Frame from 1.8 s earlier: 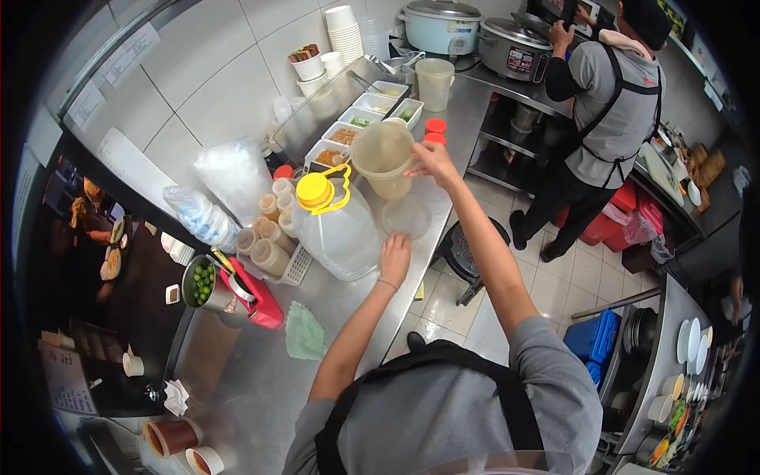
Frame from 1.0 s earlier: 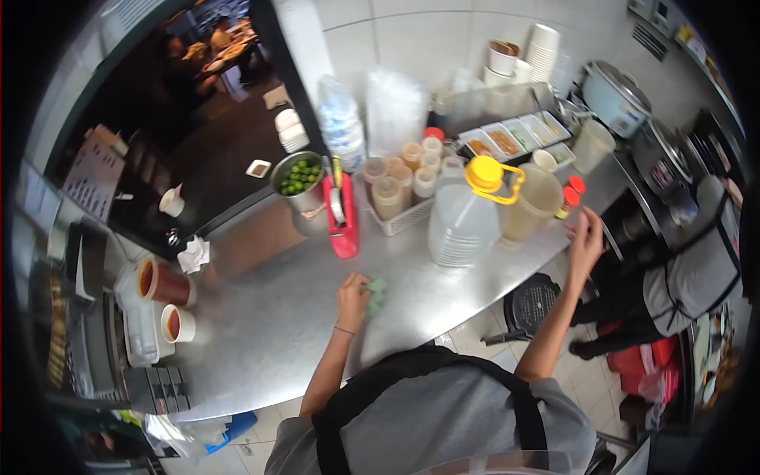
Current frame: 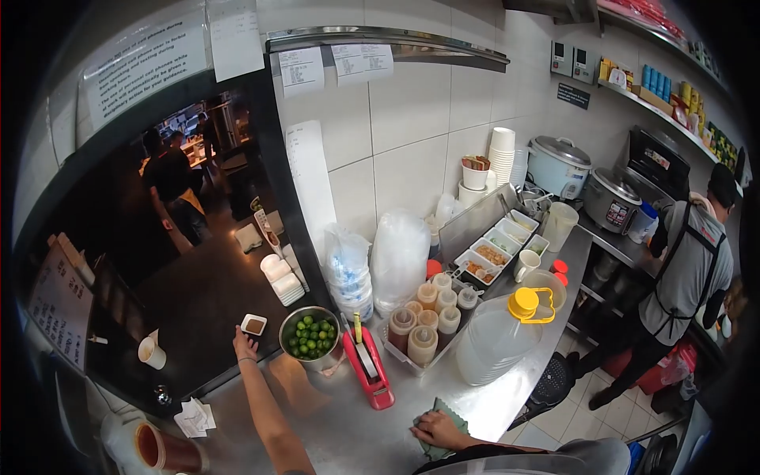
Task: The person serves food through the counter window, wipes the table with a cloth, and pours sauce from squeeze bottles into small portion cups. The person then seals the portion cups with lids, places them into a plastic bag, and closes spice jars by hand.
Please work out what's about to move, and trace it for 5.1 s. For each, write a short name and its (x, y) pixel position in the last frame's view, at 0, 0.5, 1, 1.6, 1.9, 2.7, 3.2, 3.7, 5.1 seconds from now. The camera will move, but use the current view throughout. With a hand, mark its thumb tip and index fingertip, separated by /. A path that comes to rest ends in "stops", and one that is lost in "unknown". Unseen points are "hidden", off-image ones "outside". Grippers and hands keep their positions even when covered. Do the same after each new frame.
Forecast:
white square dish of brown sauce: (253, 324) (267, 304) stops
empty white square dish: hidden hidden (286, 283) (278, 283) (285, 305) (278, 286) hidden hidden hidden
stack of clear portion cups: (446, 208) (446, 208) (446, 208) (446, 208) (446, 208) (446, 208) (446, 208) (446, 208) (458, 144)
left hand: (235, 320)/(239, 327) (253, 290)/(260, 294) (300, 291)/(298, 285) (270, 281)/(273, 281) (274, 302)/(283, 292) (283, 296)/(281, 284) (283, 295)/(284, 286) (289, 295)/(286, 278) (425, 442)/(390, 426)
right hand: (414, 430)/(423, 429) (414, 429)/(421, 428) (414, 429)/(421, 428) (415, 431)/(421, 430) (417, 435)/(421, 429) (559, 399)/(554, 392) (587, 345)/(590, 351) (520, 216)/(513, 205) (450, 155)/(444, 141)

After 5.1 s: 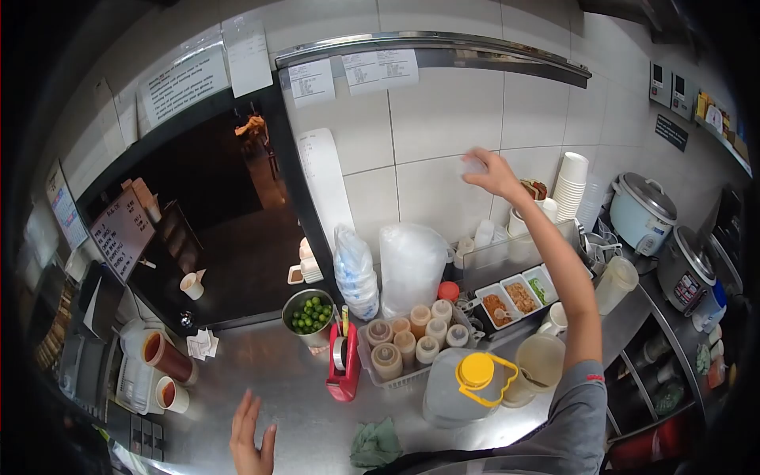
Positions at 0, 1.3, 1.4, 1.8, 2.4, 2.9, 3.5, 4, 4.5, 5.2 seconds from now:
stack of clear portion cups: (474, 166) (285, 444) (282, 445) (311, 443) (481, 209) (485, 232) (486, 234) hidden hidden hidden
clear portion cup with hinged lid: hidden hidden hidden hidden hidden (283, 418) (300, 452) (274, 451) (255, 474) (240, 462)
squeeze bottle of amber sauce: (442, 312) (442, 312) (442, 312) (442, 312) (442, 312) (442, 312) (441, 312) (429, 269) (259, 414) (337, 415)
left hand: (278, 428)/(260, 399) (277, 441)/(283, 429) (275, 438)/(286, 427) (297, 427)/(317, 419) (320, 413)/(307, 402) (303, 413)/(283, 409) (279, 441)/(295, 441) (258, 439)/(266, 437) (244, 459)/(256, 460) (228, 450)/(242, 453)
right hand: (465, 177)/(466, 159) (287, 444)/(288, 427) (284, 450)/(283, 431) (316, 454)/(305, 430) (486, 208)/(475, 192) (492, 221)/(478, 216) (448, 323)/(431, 305) (442, 259)/(442, 210) (259, 397)/(274, 351) (348, 386)/(356, 373)

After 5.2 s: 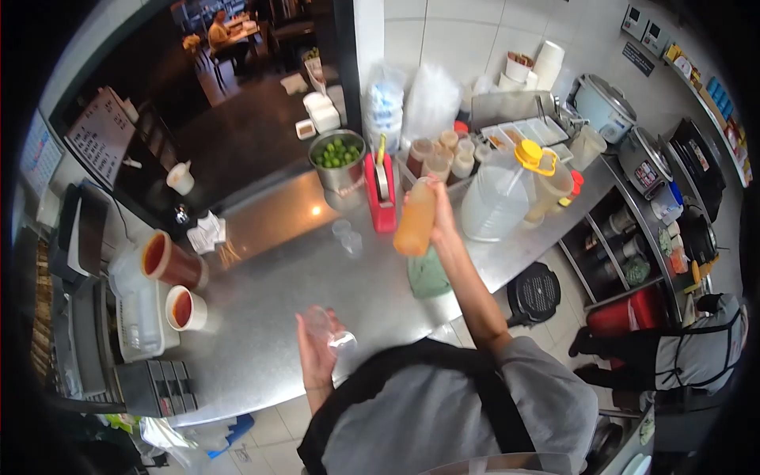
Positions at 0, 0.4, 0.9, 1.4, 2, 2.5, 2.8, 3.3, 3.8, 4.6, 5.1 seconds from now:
clear portion cup with hinged lid: (318, 324) (324, 321) (314, 307) (336, 291) (344, 284) (344, 284) (344, 283) (345, 280) (351, 280) stops
squeeze bottle of amber sauce: (417, 218) (414, 256) (390, 251) (381, 244) (380, 250) (376, 246) (377, 246) (383, 253) (389, 233) (390, 221) (387, 216)
left hand: (300, 314)/(317, 310) (307, 322)/(319, 313) (317, 308)/(303, 295) (347, 297)/(322, 277) (351, 291)/(335, 274) (352, 288)/(336, 274) (354, 286)/(337, 274) (354, 286)/(336, 271) (358, 280)/(331, 258) (358, 252)/(326, 228) (356, 252)/(321, 230)
right hand: (430, 178)/(426, 173) (419, 213)/(405, 221) (393, 219)/(401, 205) (366, 260)/(380, 222) (370, 254)/(358, 247) (365, 253)/(358, 249) (366, 253)/(360, 249) (378, 255)/(369, 248) (388, 254)/(384, 225) (378, 224)/(373, 217) (375, 221)/(372, 216)

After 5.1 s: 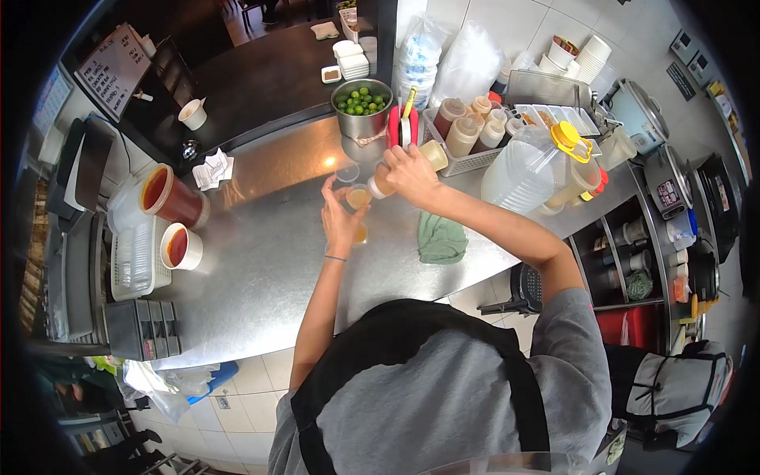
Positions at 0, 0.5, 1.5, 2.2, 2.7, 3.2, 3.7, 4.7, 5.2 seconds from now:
clear portion cup with hinged lid: (357, 198) (359, 197) (328, 211) (317, 236) (312, 253) (345, 253) (390, 249) (408, 247) (409, 243)
squeeze bottle of amber sauce: (407, 170) (411, 175) (405, 219) (384, 213) (506, 56) (507, 89) (500, 97) (499, 107) (499, 107)
left hand: (368, 203)/(334, 175) (369, 202)/(335, 174) (340, 217)/(303, 194) (329, 244)/(288, 221) (324, 260)/(278, 240) (354, 262)/(315, 235) (395, 259)/(373, 222) (414, 256)/(394, 215) (413, 256)/(390, 216)
right hand: (394, 174)/(391, 168) (397, 176)/(394, 170) (402, 222)/(389, 209) (388, 231)/(378, 199) (483, 45)/(522, 44) (496, 88)/(514, 73) (497, 96)/(505, 89) (414, 220)/(407, 206) (419, 241)/(411, 234)

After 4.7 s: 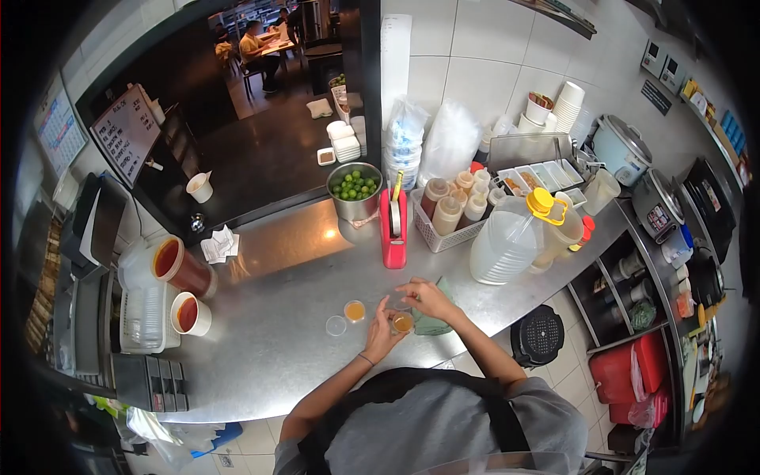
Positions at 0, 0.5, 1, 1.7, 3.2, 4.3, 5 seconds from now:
clear portion cup with hinged lid: (401, 322) (404, 314) (397, 309) (404, 302) hidden (382, 301) (382, 301)
left hand: (408, 329)/(387, 294) (408, 329)/(385, 294) (406, 327)/(387, 294) (394, 316)/(395, 308) (327, 320)/(329, 320) (344, 305)/(342, 310) (346, 310)/(341, 309)
right hand: (405, 298)/(399, 285) (411, 316)/(405, 310) (408, 330)/(400, 319) (409, 336)/(401, 317) (356, 317)/(348, 300) (349, 317)/(348, 308) (350, 313)/(350, 303)

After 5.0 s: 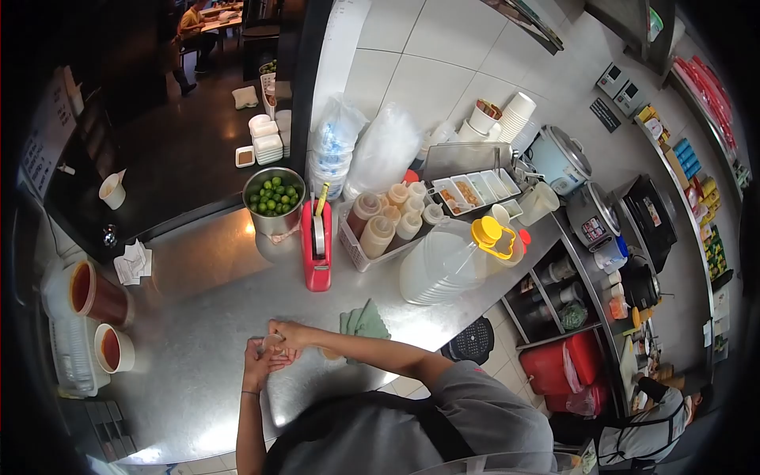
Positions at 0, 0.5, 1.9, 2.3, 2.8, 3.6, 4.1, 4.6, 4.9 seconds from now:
clear portion cup with hinged lid: (273, 346) (292, 345) (270, 362) hidden hidden hidden hidden hidden hidden
clear plastic bag: hidden hidden (333, 66) (268, 358) (314, 396) (296, 389) (300, 397) (310, 399) (315, 396)
left hand: (271, 342)/(266, 339) (288, 344)/(288, 336) (281, 355)/(271, 340) (248, 342)/(239, 322) (302, 380)/(292, 372) (267, 373)/(277, 363) (246, 401)/(288, 379) (249, 403)/(278, 390) (302, 402)/(308, 397)
right hand: (275, 346)/(274, 333) (324, 316)/(320, 301) (326, 57)/(332, 51) (352, 409)/(323, 406) (335, 385)/(330, 388) (327, 378)/(307, 383) (345, 368)/(315, 378) (343, 383)/(330, 393) (344, 394)/(354, 388)

